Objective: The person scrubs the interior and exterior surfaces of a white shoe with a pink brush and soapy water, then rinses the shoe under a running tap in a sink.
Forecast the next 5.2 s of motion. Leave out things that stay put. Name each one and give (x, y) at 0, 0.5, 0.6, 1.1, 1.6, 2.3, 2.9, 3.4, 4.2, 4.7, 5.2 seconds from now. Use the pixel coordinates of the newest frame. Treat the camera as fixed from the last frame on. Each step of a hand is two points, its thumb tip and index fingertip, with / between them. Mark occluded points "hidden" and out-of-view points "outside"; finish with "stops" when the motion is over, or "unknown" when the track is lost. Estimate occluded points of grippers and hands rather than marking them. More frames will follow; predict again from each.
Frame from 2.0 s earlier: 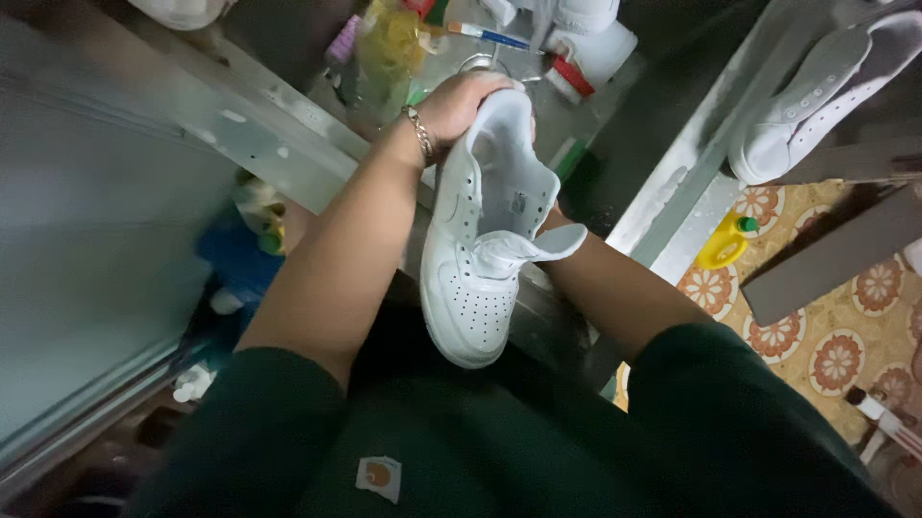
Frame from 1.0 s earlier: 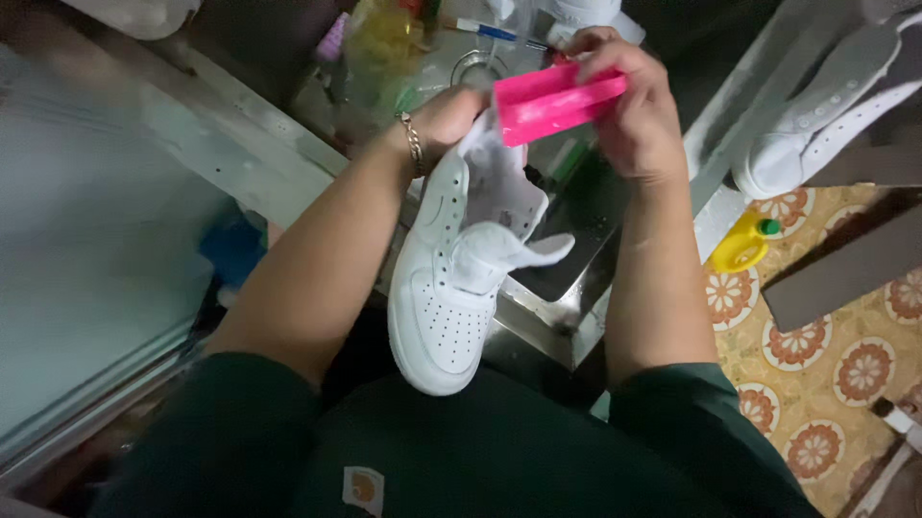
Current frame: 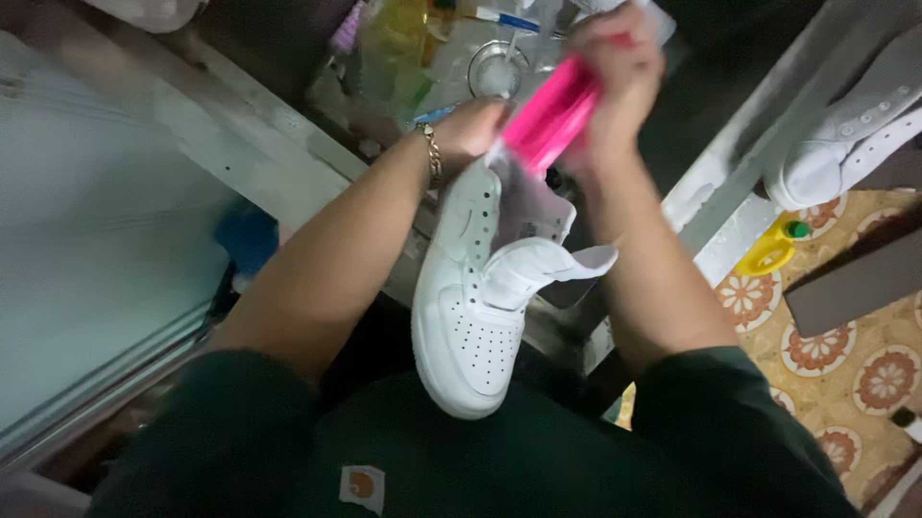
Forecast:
white laceless sneaker: (487, 281) (484, 286) (483, 285) (486, 286) (473, 290) (473, 291) (472, 289) (467, 290) (476, 286) (470, 279) (475, 230)
pink scrub brush: (555, 111) (580, 106) (568, 114) (582, 109) (527, 162) (570, 128) (563, 132) (522, 176) (570, 112) (615, 66) (543, 100)
left hand: (509, 133)/(511, 140) (520, 140)/(518, 159) (522, 141)/(510, 158) (503, 143)/(492, 161) (529, 141)/(505, 156) (510, 147)/(503, 158) (518, 161)/(520, 158) (519, 155)/(509, 161) (529, 150)/(540, 141) (524, 149)/(538, 148) (469, 116)/(505, 111)
right hand: (580, 55)/(596, 41) (605, 40)/(613, 38) (599, 56)/(594, 47) (611, 45)/(614, 45) (532, 114)/(530, 119) (596, 79)/(605, 67) (589, 84)/(590, 76) (517, 124)/(524, 138) (589, 50)/(611, 55) (594, 43)/(623, 22) (564, 18)/outside

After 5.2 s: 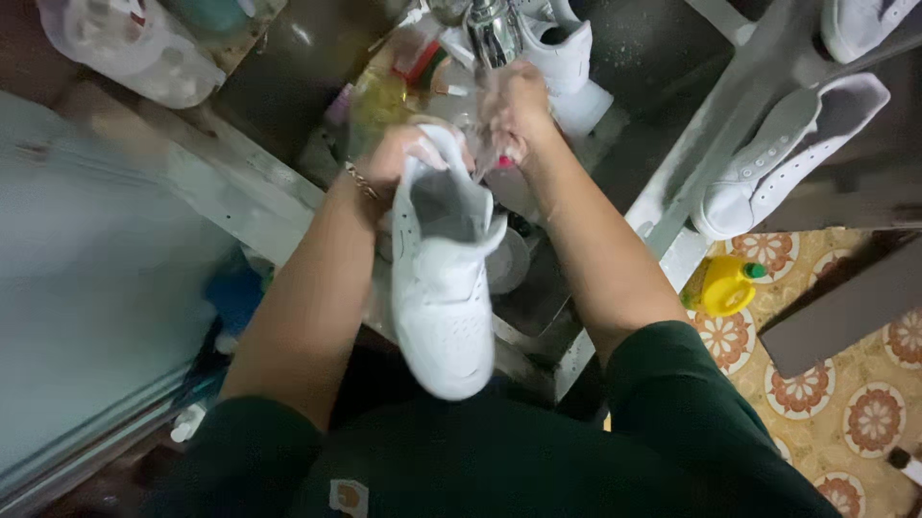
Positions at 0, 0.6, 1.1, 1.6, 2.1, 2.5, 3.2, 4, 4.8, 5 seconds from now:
white laceless sneaker: (445, 263) (513, 139) (517, 142) (527, 123) (544, 73) (544, 111) (528, 119) (533, 106) (527, 123) (527, 122)
left hand: (436, 166)/(467, 161) (406, 110)/(426, 121) (441, 126)/(460, 133) (456, 114)/(466, 127) (467, 81)/(469, 101) (545, 105)/(542, 96) (555, 83)/(532, 81) (545, 72)/(533, 70) (557, 90)/(526, 106) (549, 109)/(531, 107)
right hand: (516, 91)/(496, 75) (585, 113)/(544, 115) (663, 102)/(576, 93) (562, 54)/(570, 100) (519, 74)/(602, 73) (551, 81)/(551, 80) (537, 51)/(538, 102) (566, 82)/(527, 87) (560, 99)/(525, 93) (562, 95)/(530, 87)

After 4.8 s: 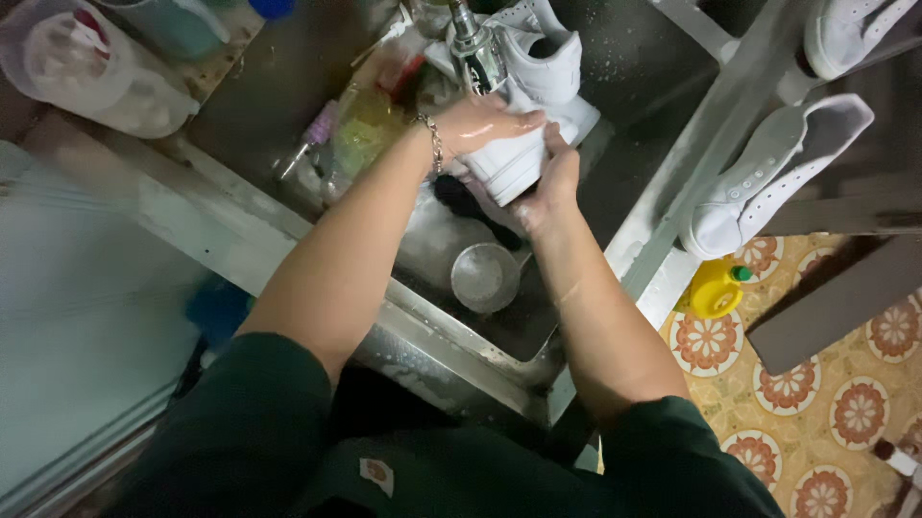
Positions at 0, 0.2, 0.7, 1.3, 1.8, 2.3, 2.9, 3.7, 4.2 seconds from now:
white laceless sneaker: (516, 148) (515, 147) (515, 146) (561, 126) (591, 80) (539, 112) (524, 148) (527, 143) (517, 149)
left hand: (545, 119)/(514, 132) (537, 138)/(519, 133) (541, 129)/(513, 120) (557, 122)/(494, 126) (529, 126)/(540, 110) (527, 103)/(510, 145) (536, 145)/(525, 140) (545, 136)/(472, 122) (536, 106)/(522, 111)
right hand: (548, 123)/(513, 117) (550, 120)/(517, 111) (545, 120)/(512, 114) (576, 122)/(582, 99) (541, 115)/(652, 84) (539, 116)/(560, 93) (541, 144)/(546, 129) (548, 124)/(520, 116) (539, 135)/(510, 126)

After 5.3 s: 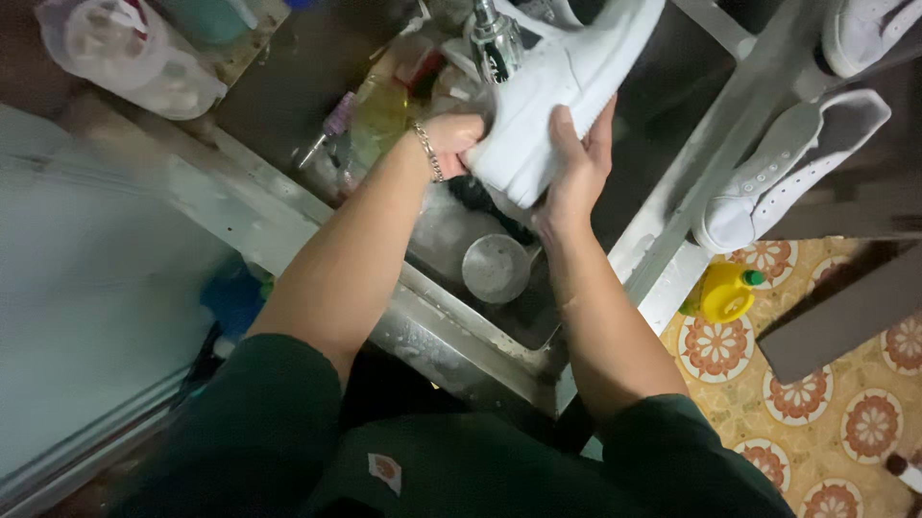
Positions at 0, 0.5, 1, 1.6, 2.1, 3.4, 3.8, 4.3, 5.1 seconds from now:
white laceless sneaker: (558, 94) (536, 109) (561, 103) (554, 108) (528, 119) (445, 103) (414, 68) (445, 94) (502, 122)
left hand: (490, 142)/(504, 138) (479, 117)/(472, 136) (507, 129)/(515, 134) (480, 123)/(460, 104) (498, 126)/(505, 98) (448, 118)/(425, 59) (411, 104)/(394, 57) (440, 107)/(427, 88) (466, 147)/(458, 127)
right hand: (561, 109)/(599, 68) (545, 82)/(526, 100) (556, 124)/(579, 107) (555, 119)/(560, 129) (529, 133)/(536, 140) (514, 78)/(488, 66) outside (495, 47)/(503, 35) (498, 144)/(515, 129)

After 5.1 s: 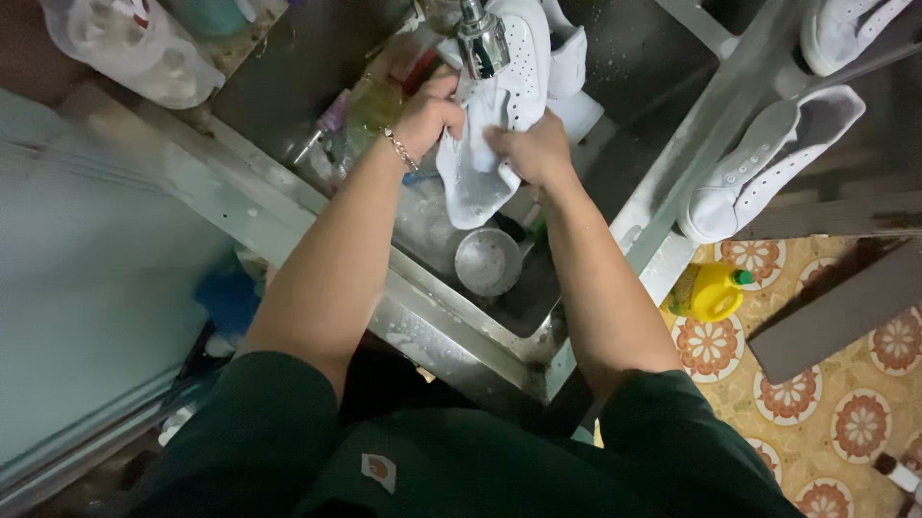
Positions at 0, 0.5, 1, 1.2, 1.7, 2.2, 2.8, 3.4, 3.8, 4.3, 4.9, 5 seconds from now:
white laceless sneaker: (494, 112) (521, 97) (571, 76) (596, 70) (620, 79) (598, 126) (566, 135) (564, 116) (555, 118) (544, 121) (547, 112) (553, 102)
left hand: (459, 136)/(451, 117) (485, 119)/(474, 138) (505, 98)/(473, 119) (497, 105)/(498, 133) (512, 133)/(506, 115) (530, 129)/(513, 119) (477, 112)/(474, 123) (471, 105)/(465, 135) (462, 124)/(491, 110) (470, 101)/(473, 124) (443, 114)/(467, 89) (438, 111)/(454, 78)
right hand: (490, 133)/(507, 120) (516, 114)/(545, 114) (551, 93)/(581, 80) (563, 84)/(622, 77) (583, 94)/(642, 91) (568, 100)/(646, 111) (532, 132)/(525, 138) (540, 121)/(537, 135) (536, 131)/(541, 135) (531, 133)/(531, 128) (532, 136)/(539, 137) (532, 138)/(541, 141)

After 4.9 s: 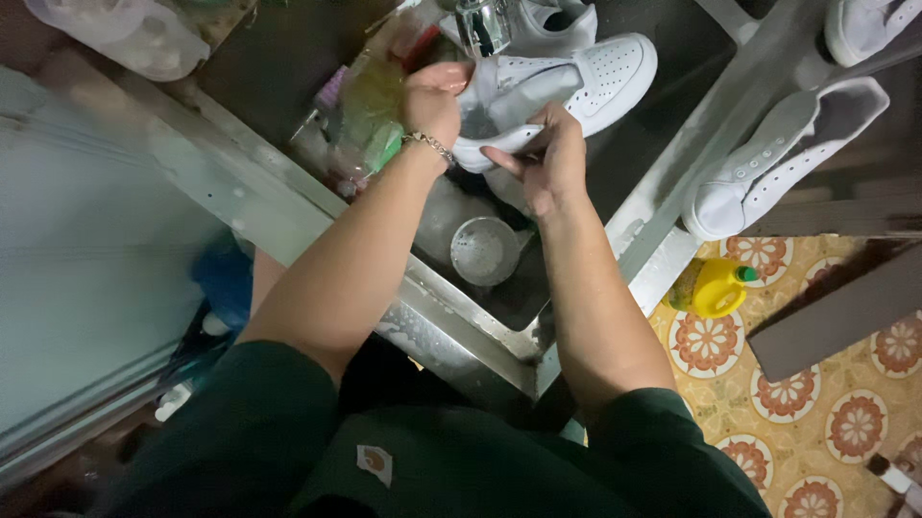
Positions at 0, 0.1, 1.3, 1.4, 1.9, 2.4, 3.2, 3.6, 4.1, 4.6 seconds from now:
white laceless sneaker: (552, 98) (558, 88) (592, 63) (594, 56) (540, 78) (540, 80) (546, 95) (553, 90) (536, 83) (568, 73)
left hand: (443, 96)/(469, 70) (438, 93)/(455, 58) (466, 119)/(491, 82) (474, 116)/(498, 85) (463, 150)/(459, 149) (523, 74)/(510, 97) (536, 119)/(526, 99) (541, 97)/(481, 106) (513, 58)/(519, 66) (532, 44)/(531, 89)
right hand: (534, 124)/(541, 125) (534, 126)/(543, 128) (556, 112)/(568, 106) (561, 94)/(569, 65) (534, 68)/(560, 70) (543, 84)/(569, 89) (556, 74)/(520, 74) (561, 69)/(530, 68) (542, 56)/(522, 61) (554, 61)/(583, 68)

